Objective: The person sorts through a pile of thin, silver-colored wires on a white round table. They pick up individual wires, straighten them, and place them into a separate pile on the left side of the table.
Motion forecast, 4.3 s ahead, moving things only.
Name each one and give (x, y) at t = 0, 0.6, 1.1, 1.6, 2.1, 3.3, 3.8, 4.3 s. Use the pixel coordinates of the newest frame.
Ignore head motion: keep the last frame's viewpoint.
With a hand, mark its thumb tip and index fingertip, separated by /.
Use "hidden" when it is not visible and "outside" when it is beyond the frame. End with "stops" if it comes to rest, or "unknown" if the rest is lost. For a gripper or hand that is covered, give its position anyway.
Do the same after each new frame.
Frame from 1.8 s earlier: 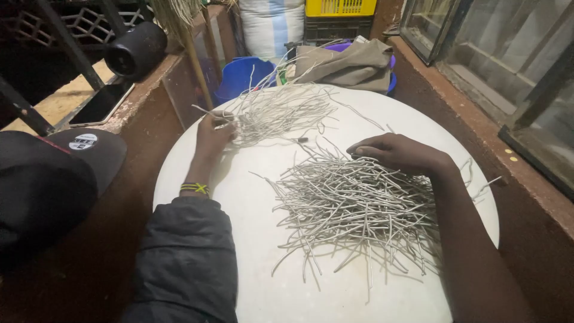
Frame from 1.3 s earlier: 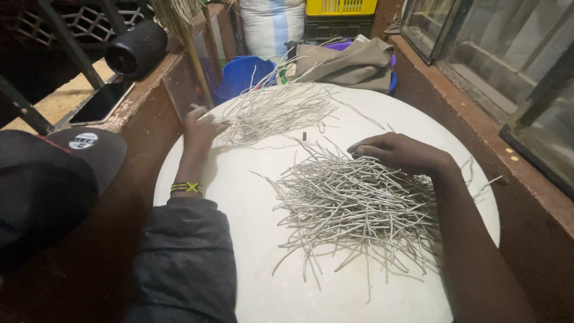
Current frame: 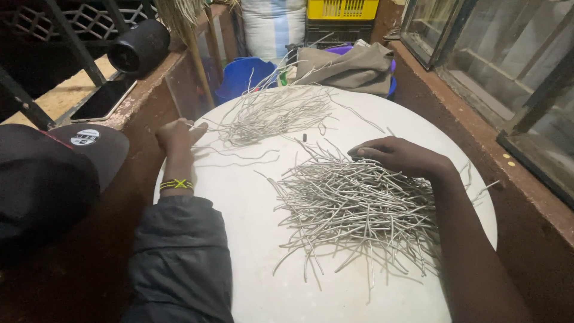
long silver wire: hidden (231, 94) (244, 109) (230, 119) (230, 102) (391, 55) (483, 3) (499, 7)
loose bundle of long thin wires: (274, 113) (268, 113) (284, 120) (282, 128) (255, 129) (317, 121) (298, 117) (295, 114)
left hand: (183, 123)/(189, 122) (177, 108)/(187, 110) (189, 109)/(202, 111) (162, 94)/(178, 85) (177, 76)/(194, 63) (306, 134)/(308, 95) (275, 152)/(280, 139) (262, 147)/(267, 132)
right hand: (352, 146)/(347, 151) (353, 147)/(347, 149) (353, 148)/(347, 152) (354, 148)/(349, 152) (265, 124)/(255, 76) (398, 57)/(409, 46) outside/(533, 43) (517, 41)/(516, 59)

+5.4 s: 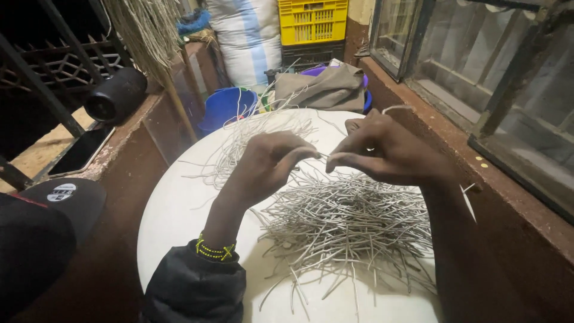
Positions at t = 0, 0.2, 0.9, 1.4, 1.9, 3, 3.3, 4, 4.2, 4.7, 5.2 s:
long silver wire: (325, 156) (316, 146) (318, 133) (323, 139) (328, 152) (322, 147) (326, 146) (333, 161) (321, 179) (332, 179) (330, 185)
left hand: (314, 149)/(319, 155) (307, 141)/(299, 148) (298, 138)/(311, 132) (292, 144)/(319, 137) (315, 145)/(326, 152) (319, 156)/(314, 145) (321, 158)/(320, 143) (313, 178)/(325, 165) (312, 183)/(313, 181) (322, 185)/(329, 182) (321, 185)/(314, 190)
right hand: (331, 162)/(321, 172) (323, 153)/(324, 155) (325, 134)/(323, 133) (327, 137)/(323, 146) (334, 154)/(325, 170) (324, 145)/(328, 151) (331, 144)/(333, 145) (342, 156)/(334, 162) (328, 176)/(322, 185) (339, 188)/(328, 188) (344, 192)/(345, 199)

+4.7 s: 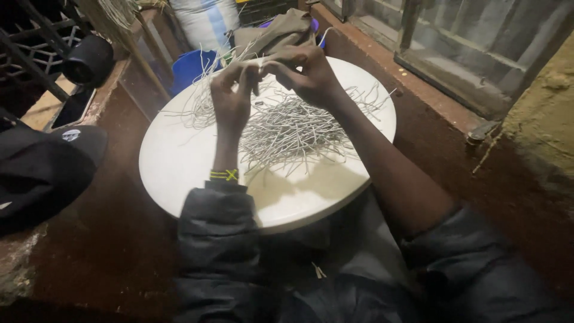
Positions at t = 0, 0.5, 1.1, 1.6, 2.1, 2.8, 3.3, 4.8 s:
long silver wire: (261, 63) (276, 91) (273, 73) (264, 49) (268, 79) (292, 28) (275, 44) (260, 67)
left hand: (254, 65)/(263, 70) (268, 90)/(265, 95) (269, 70)/(268, 75) (265, 46)/(263, 52) (256, 80)/(265, 76) (170, 31)/(180, 32) (233, 79)/(233, 41) (242, 76)/(257, 71)
right hand: (265, 65)/(260, 70) (287, 95)/(289, 102) (281, 74)/(283, 83) (271, 50)/(268, 56) (282, 84)/(275, 88) (261, 41)/(259, 45) (300, 23)/(289, 27) (272, 67)/(264, 66)

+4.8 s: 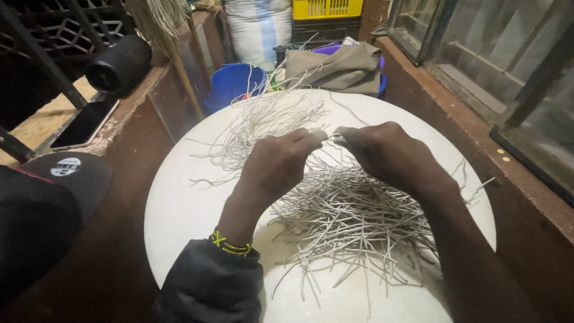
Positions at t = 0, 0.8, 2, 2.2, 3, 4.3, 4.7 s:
long silver wire: (330, 136) (334, 155) (317, 143) (281, 128) (352, 150) hidden hidden
left hand: (301, 142)/(323, 140) (324, 155)/(333, 159) (306, 137)/(321, 145) (281, 132)/(299, 132) (322, 156)/(329, 148) (234, 192)/(235, 184) (229, 186)/(244, 182)
right hand: (349, 142)/(337, 137) (351, 147)/(342, 172) (421, 86)/(401, 105) (390, 132)/(387, 140) (367, 159)/(365, 157) (384, 171)/(385, 170) (383, 165)/(377, 164)

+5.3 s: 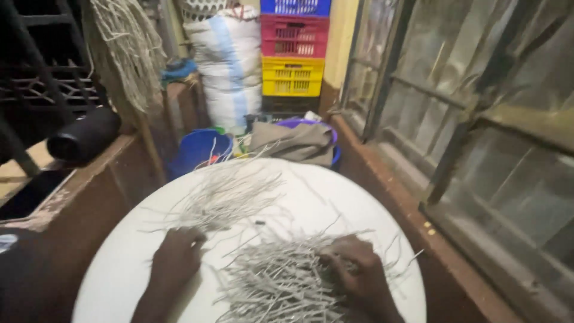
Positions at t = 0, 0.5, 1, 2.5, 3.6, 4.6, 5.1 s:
silver wire piece: (213, 239) (223, 230) (276, 218) (263, 219) (275, 250) (265, 224) (279, 251)
left hand: (198, 244)/(205, 247) (210, 239)/(217, 233) (263, 225)/(276, 220) (256, 230)/(263, 230) (270, 252)/(269, 269) (255, 223)/(264, 247) (275, 257)/(265, 281)
right hand: (322, 256)/(323, 257) (312, 264)/(306, 245) (274, 243)/(260, 204) (280, 229)/(273, 212) (293, 251)/(281, 258) (276, 236)/(267, 225) (295, 262)/(292, 270)

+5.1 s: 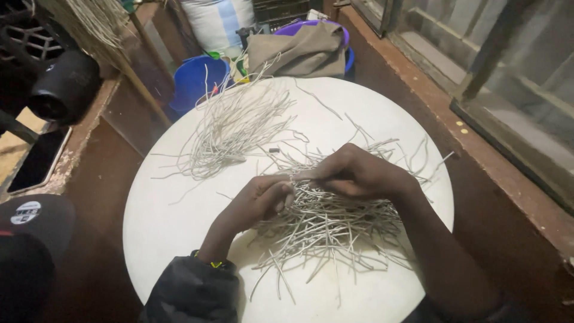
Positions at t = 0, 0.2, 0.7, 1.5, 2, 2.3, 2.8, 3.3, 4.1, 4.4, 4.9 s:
silver wire piece: (294, 179) (300, 186) (277, 158) (298, 174) (299, 174) (298, 177) (300, 188) (294, 174) (297, 179) (297, 181) (273, 167)
left hand: (291, 184)/(287, 208) (296, 194)/(294, 213) (270, 156)/(283, 177) (295, 183)/(291, 182) (281, 185)/(293, 181) (282, 188)/(293, 185) (296, 204)/(288, 201) (283, 186)/(282, 178) (289, 181)/(299, 196) (288, 188)/(291, 196) (269, 176)/(275, 171)
right hand: (313, 187)/(310, 196) (317, 191)/(304, 191) (279, 166)/(271, 151) (308, 178)/(300, 165) (315, 178)/(305, 175) (319, 186)/(309, 181) (309, 189)/(303, 187) (311, 176)/(303, 171) (302, 180)/(292, 177) (321, 189)/(310, 185) (281, 170)/(275, 164)

